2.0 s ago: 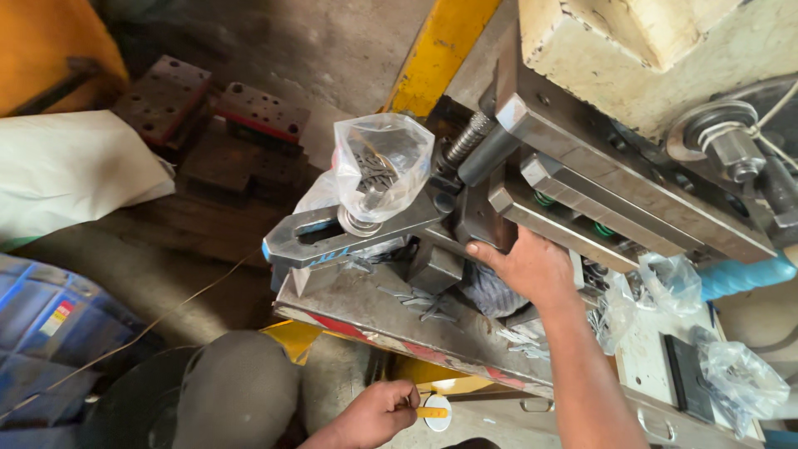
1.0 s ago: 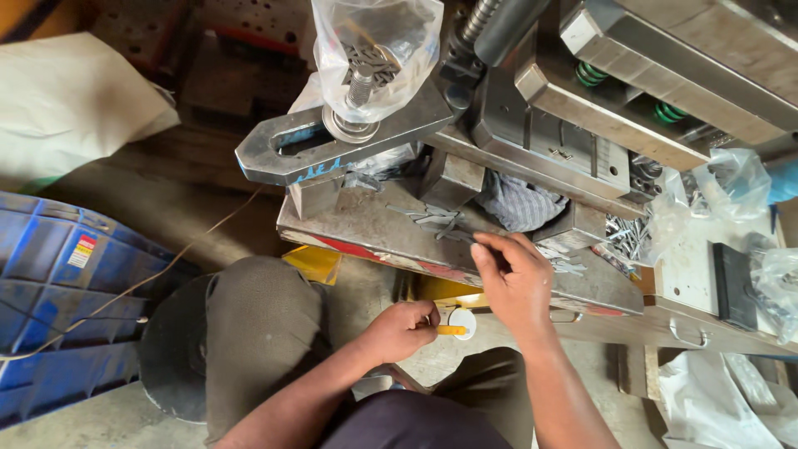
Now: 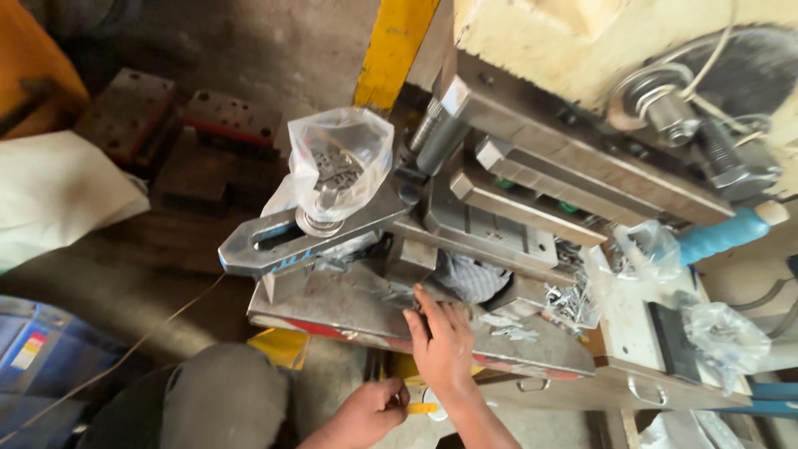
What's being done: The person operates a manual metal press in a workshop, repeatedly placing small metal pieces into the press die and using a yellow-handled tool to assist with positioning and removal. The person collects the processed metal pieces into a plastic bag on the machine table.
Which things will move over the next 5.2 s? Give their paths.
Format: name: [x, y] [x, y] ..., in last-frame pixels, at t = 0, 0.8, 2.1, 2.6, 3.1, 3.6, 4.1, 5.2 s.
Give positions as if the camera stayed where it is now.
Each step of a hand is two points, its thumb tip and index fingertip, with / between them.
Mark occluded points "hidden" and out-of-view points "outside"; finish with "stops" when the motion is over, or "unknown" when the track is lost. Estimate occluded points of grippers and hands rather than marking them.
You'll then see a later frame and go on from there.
right hand: [409, 313]/[421, 288] [469, 246]/[491, 209] [455, 228]/[488, 186] [464, 239]/[502, 196] [467, 241]/[502, 191] [457, 250]/[497, 190] [448, 263]/[475, 228] [481, 257]/[513, 219]

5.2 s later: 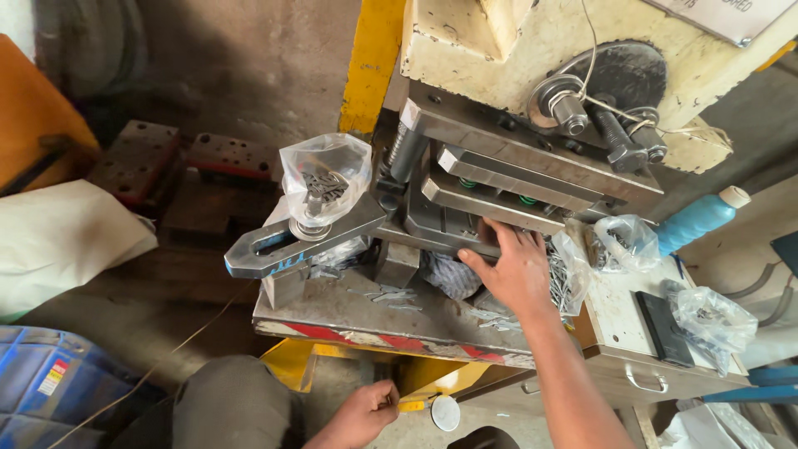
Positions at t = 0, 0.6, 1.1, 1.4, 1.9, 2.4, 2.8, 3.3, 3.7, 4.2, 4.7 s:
yellow-handled flat tool: [413, 405] [409, 409] [394, 412] [386, 414] [372, 417] [356, 305] [385, 216] [381, 224] [395, 225] [381, 224] [403, 219]
right hand: [462, 254]/[487, 218] [469, 322]/[469, 333] [448, 330]/[456, 341] [444, 335]/[453, 344] [444, 338]/[452, 343] [443, 350]/[454, 352] stops

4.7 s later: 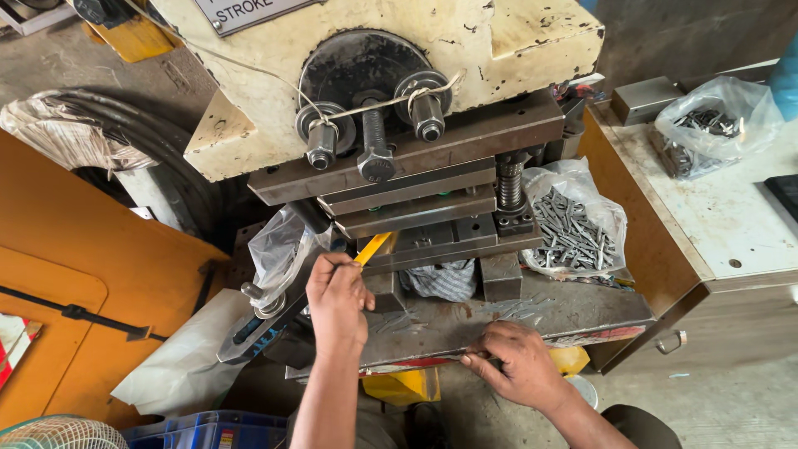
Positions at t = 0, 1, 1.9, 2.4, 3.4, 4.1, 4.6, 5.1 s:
yellow-handled flat tool: [372, 248] [384, 248] [525, 413] [520, 403] [516, 397] stops
left hand: [354, 267]/[350, 264] [371, 269]/[369, 269] [508, 410]/[508, 404] [503, 403]/[506, 395] [501, 399]/[505, 391] [496, 379]/[504, 376] [496, 402]/[496, 396] [498, 402]/[498, 394]
right hand: [465, 361]/[483, 356] [474, 354]/[486, 349] [432, 238]/[461, 201] [443, 233]/[468, 183] [408, 252]/[403, 227] [361, 268]/[353, 253] [424, 255]/[435, 195] [453, 230]/[483, 189]

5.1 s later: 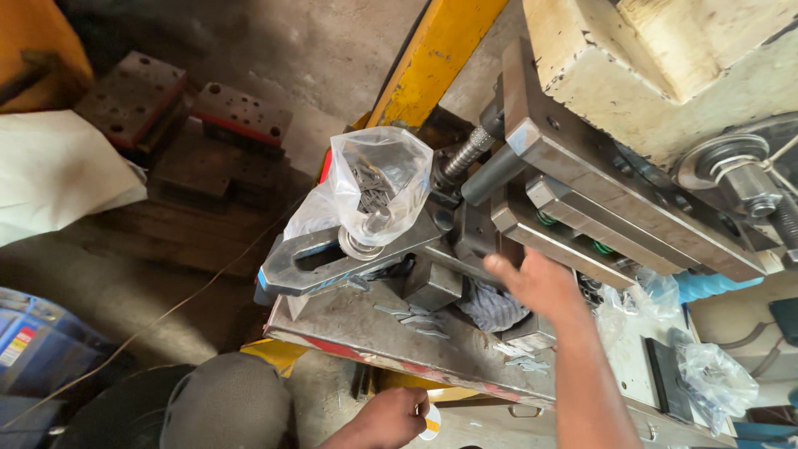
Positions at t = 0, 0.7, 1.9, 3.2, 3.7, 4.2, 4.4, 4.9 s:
small thin metal strip: hidden hidden hidden hidden [436, 333] [491, 312] [508, 258] hidden
right hand: [490, 260]/[520, 239] [470, 270]/[494, 225] [467, 279]/[497, 225] [453, 357]/[457, 343] [437, 338]/[440, 330] [490, 318]/[497, 309] [512, 288]/[514, 267] [494, 255]/[514, 233]

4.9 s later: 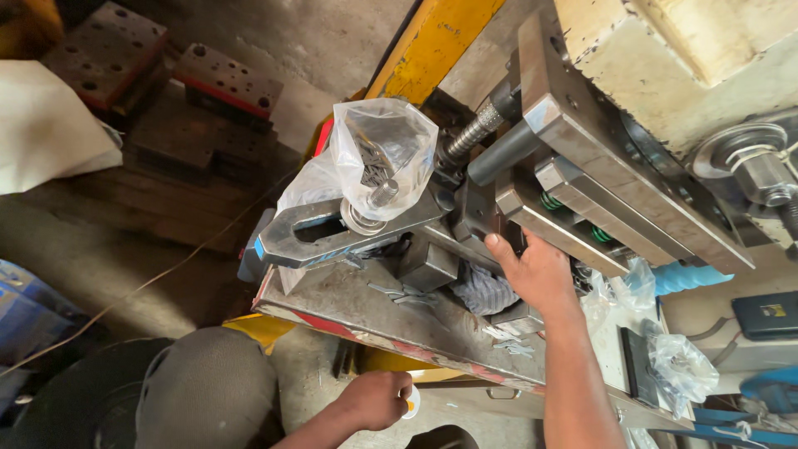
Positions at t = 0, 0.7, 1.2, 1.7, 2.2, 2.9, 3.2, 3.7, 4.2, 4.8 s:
yellow-handled flat tool: [410, 405] [410, 406] [410, 407] hidden hidden hidden hidden [401, 408] [481, 249] [481, 246]
left hand: [403, 405]/[401, 397] [403, 407]/[400, 402] [405, 407]/[402, 404] [406, 405]/[405, 400] [410, 404]/[409, 399] [406, 405]/[407, 399] [405, 411]/[407, 404] [387, 407]/[386, 399] [451, 261]/[449, 262] [454, 254]/[453, 253]
right hand: [490, 239]/[509, 219] [471, 234]/[507, 212] [471, 237]/[505, 197] [489, 229]/[507, 226] [492, 226]/[515, 200] [500, 246]/[519, 225] [482, 260]/[527, 216] [480, 278]/[505, 248] [456, 351]/[459, 338] [460, 355]/[464, 341]

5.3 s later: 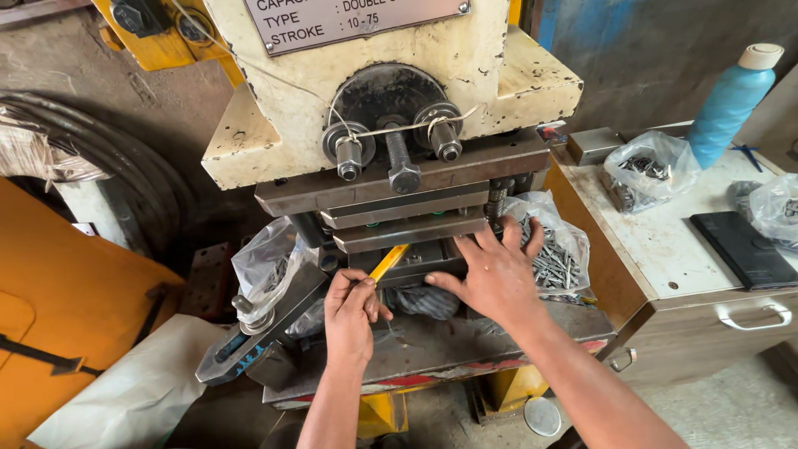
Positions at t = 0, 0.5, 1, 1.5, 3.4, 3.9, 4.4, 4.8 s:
yellow-handled flat tool: [387, 263] [386, 263] [375, 267] [385, 257] hidden hidden [466, 418] [462, 410]
left hand: [369, 281]/[368, 282] [364, 283]/[362, 282] [353, 288]/[352, 285] [368, 267]/[365, 264] unknown
right hand: [429, 283]/[454, 239] [486, 274]/[495, 269] [534, 268]/[544, 253] [459, 340]/[464, 323] [441, 262]/[427, 240] unknown

